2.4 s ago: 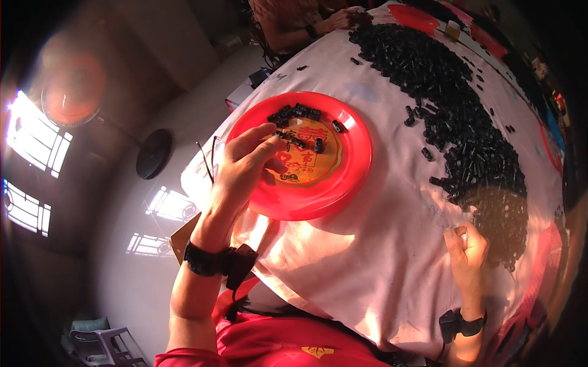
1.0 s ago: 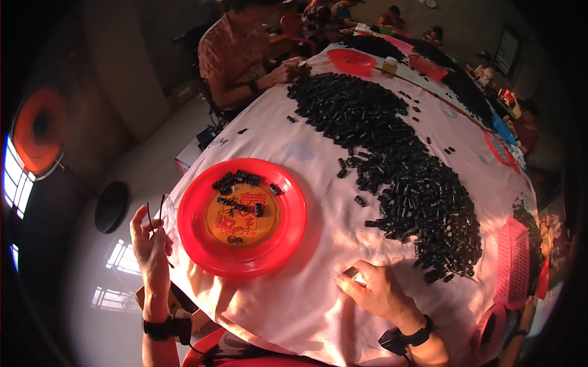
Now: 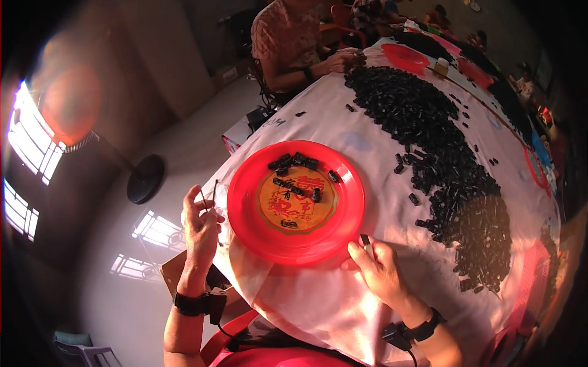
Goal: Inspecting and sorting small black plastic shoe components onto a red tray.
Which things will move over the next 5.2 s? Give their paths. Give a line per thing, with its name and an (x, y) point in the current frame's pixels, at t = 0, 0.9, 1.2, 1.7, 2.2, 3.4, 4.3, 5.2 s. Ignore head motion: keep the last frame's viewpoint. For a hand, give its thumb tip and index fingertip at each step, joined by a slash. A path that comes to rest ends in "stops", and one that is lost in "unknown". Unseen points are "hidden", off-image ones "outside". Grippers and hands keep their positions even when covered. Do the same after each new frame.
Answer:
round red tray: (296, 201) (301, 204) (309, 204) (309, 199) stops
eyeglasses with thin black arms: (210, 206) (220, 198) (212, 200) (199, 213) (215, 205) (241, 286) hidden hidden
small white utility knife: (367, 245) (371, 239) (377, 239) (344, 272) (268, 279) (278, 345) (256, 326) (255, 330)
left hand: (211, 213)/(198, 188) (218, 198)/(216, 181) (208, 201)/(205, 186) (196, 212)/(191, 197) (215, 208)/(210, 189) (240, 268)/(240, 271) (275, 267)/(276, 275) (263, 263)/(266, 269)
right hand: (350, 247)/(355, 257) (352, 238)/(367, 245) (360, 239)/(376, 246) (328, 285)/(330, 289) (273, 279)/(275, 272) (285, 342)/(267, 328) (256, 330)/(254, 315) (258, 337)/(251, 319)

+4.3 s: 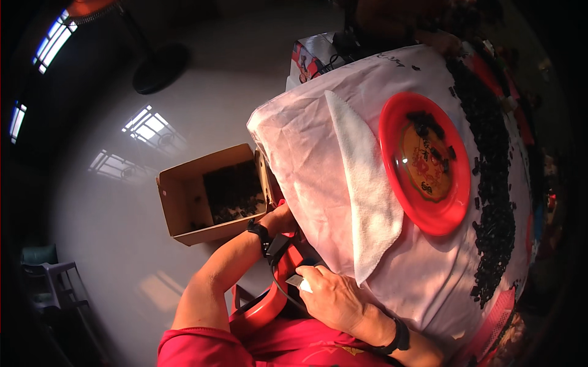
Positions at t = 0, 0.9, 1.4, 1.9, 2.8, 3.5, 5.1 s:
small white utility knife: (303, 284) (302, 290) (302, 292) (303, 293) (300, 294) (300, 294) (474, 240)
left hand: (320, 211)/(318, 220) (305, 201)/(305, 209) (303, 200)/(303, 207) (294, 200)/(295, 207) (281, 197)/(281, 202) (266, 194)/(266, 198) (308, 138)/(308, 116)
right hand: (303, 289)/(304, 270) (304, 298)/(299, 275) (303, 300)/(297, 276) (305, 300)/(298, 277) (304, 300)/(298, 277) (304, 301)/(299, 277) (474, 243)/(479, 237)

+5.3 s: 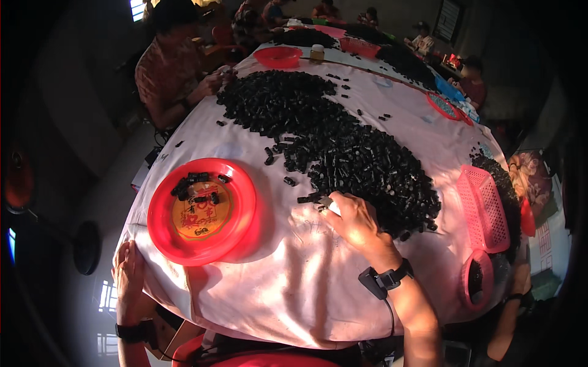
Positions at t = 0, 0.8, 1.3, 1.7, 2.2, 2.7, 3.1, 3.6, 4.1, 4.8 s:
small white utility knife: (332, 206) (367, 218) (353, 221) (347, 232) (345, 233) (345, 233) (344, 234) (346, 226) (347, 230) (351, 232)
small black plastic shoe component: (316, 196) (342, 230) (329, 238) (331, 244) (334, 245) (332, 247) (331, 246) (325, 231) (326, 236) (329, 245)
left hand: (137, 257)/(131, 242) (332, 222)/(345, 227) (317, 226)/(332, 226) (316, 228)/(333, 227) (318, 230)/(333, 227) (316, 231)/(329, 228) (317, 229)/(334, 228) (308, 218)/(321, 216) (311, 216)/(323, 219) (312, 223)/(328, 224)
right hand: (332, 211)/(338, 205) (346, 227)/(345, 219) (333, 227)/(335, 214) (323, 246)/(345, 230) (321, 248)/(341, 230) (321, 245)/(341, 229) (319, 245)/(346, 233) (326, 233)/(336, 227) (325, 233)/(328, 225) (332, 240)/(333, 225)

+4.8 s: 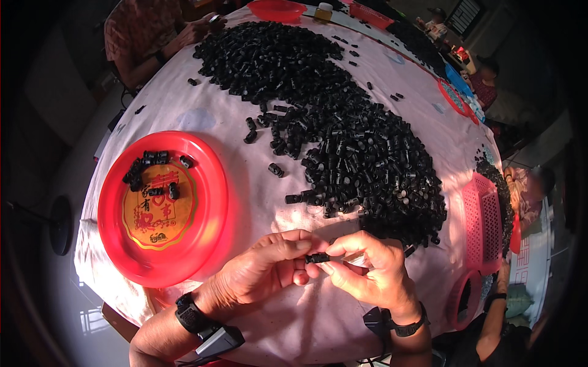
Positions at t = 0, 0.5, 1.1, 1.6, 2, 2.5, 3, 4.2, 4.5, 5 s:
small white utility knife: (356, 261) (345, 260) (339, 259) (337, 256) stops
right hand: (329, 267)/(333, 249) (310, 274)/(337, 255) (307, 272)/(338, 256) (308, 270)/(341, 257) (307, 270)/(341, 256) (307, 270)/(339, 253) (306, 270)/(335, 256) (304, 266)/(334, 253) stops

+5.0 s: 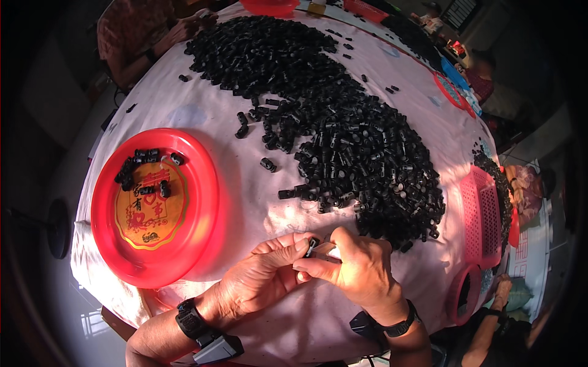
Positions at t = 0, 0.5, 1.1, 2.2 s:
small white utility knife: (332, 250) (338, 250) (352, 246) (357, 216)
small black plastic shoe component: (311, 247) (309, 250) (319, 246) (135, 200)
left hand: (299, 240)/(317, 239) (299, 240)/(316, 243) (306, 244)/(322, 243) (187, 206)/(222, 203)
right hand: (299, 263)/(331, 251) (317, 256)/(318, 233) (323, 250)/(322, 237) (354, 222)/(364, 214)

